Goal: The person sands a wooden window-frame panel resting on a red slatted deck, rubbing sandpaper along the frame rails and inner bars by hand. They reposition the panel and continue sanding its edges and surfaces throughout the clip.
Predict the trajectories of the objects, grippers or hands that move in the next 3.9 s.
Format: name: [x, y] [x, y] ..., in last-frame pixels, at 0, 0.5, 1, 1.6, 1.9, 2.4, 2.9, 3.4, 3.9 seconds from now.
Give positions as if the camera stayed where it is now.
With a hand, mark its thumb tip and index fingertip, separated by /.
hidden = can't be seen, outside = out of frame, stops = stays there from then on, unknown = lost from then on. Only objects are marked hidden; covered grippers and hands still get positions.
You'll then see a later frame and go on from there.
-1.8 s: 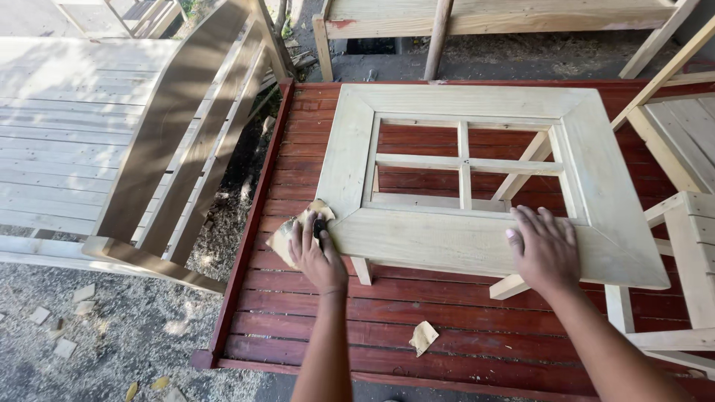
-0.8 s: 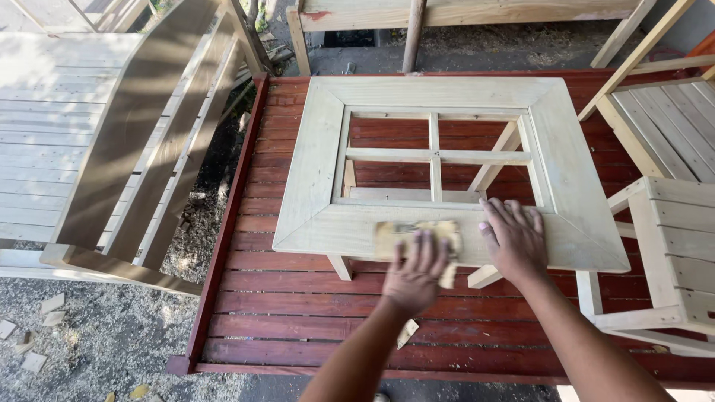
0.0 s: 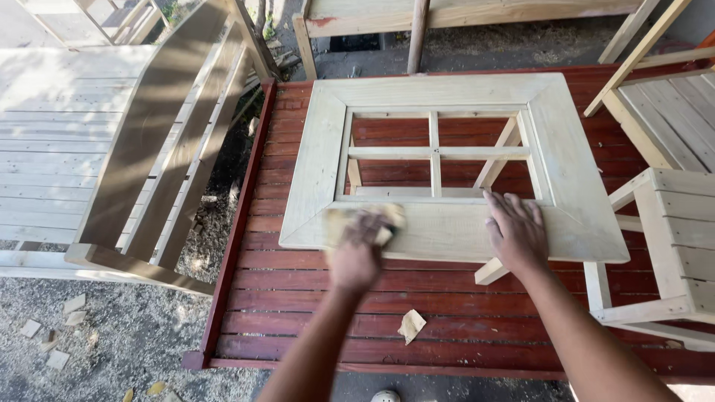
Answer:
worn tan sandpaper sheet: [362, 229] [335, 225] [404, 231] [421, 234] [290, 229] [303, 238] [325, 232] [340, 232] [334, 231]
left hand: [375, 242]/[386, 225] [360, 234]/[364, 209] [443, 232]/[440, 223] [464, 247]/[466, 223] [342, 206]/[334, 185] [355, 212]/[344, 193] [366, 198]/[356, 185] [390, 197]/[380, 184] [378, 196]/[371, 186]
right hand: [486, 216]/[487, 185] [485, 214]/[484, 185] [483, 211]/[481, 181] [479, 212]/[478, 183] stops

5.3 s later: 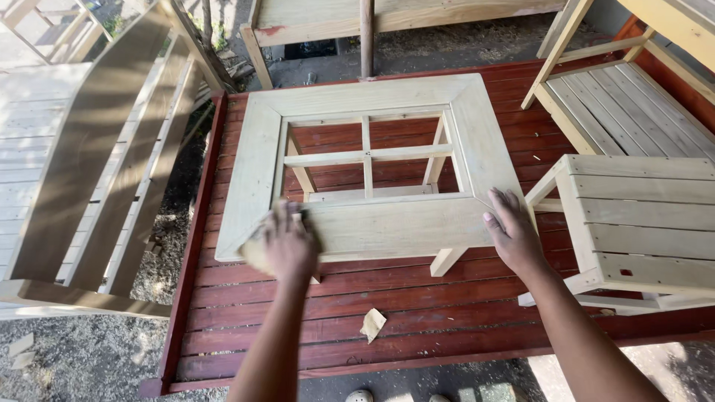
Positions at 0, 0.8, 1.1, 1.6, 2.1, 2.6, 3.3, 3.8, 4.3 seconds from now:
worn tan sandpaper sheet: [271, 240] [402, 246] [309, 255] [321, 256] [294, 265] [401, 247] [371, 244] [361, 246] [433, 242]
left hand: [309, 211]/[294, 195] [439, 239]/[431, 212] [338, 219]/[321, 200] [356, 230]/[347, 207] [321, 242]/[308, 218] [436, 251]/[436, 224] [413, 250]/[417, 226] [387, 254]/[416, 225] [454, 261]/[489, 238]
right hand: [477, 208]/[484, 179] [453, 247]/[460, 193] [451, 240]/[453, 190] [448, 243]/[452, 192] [472, 250]/[467, 202] [487, 260]/[487, 202] [493, 269]/[491, 203] [508, 268]/[494, 204] [544, 247]/[495, 206]

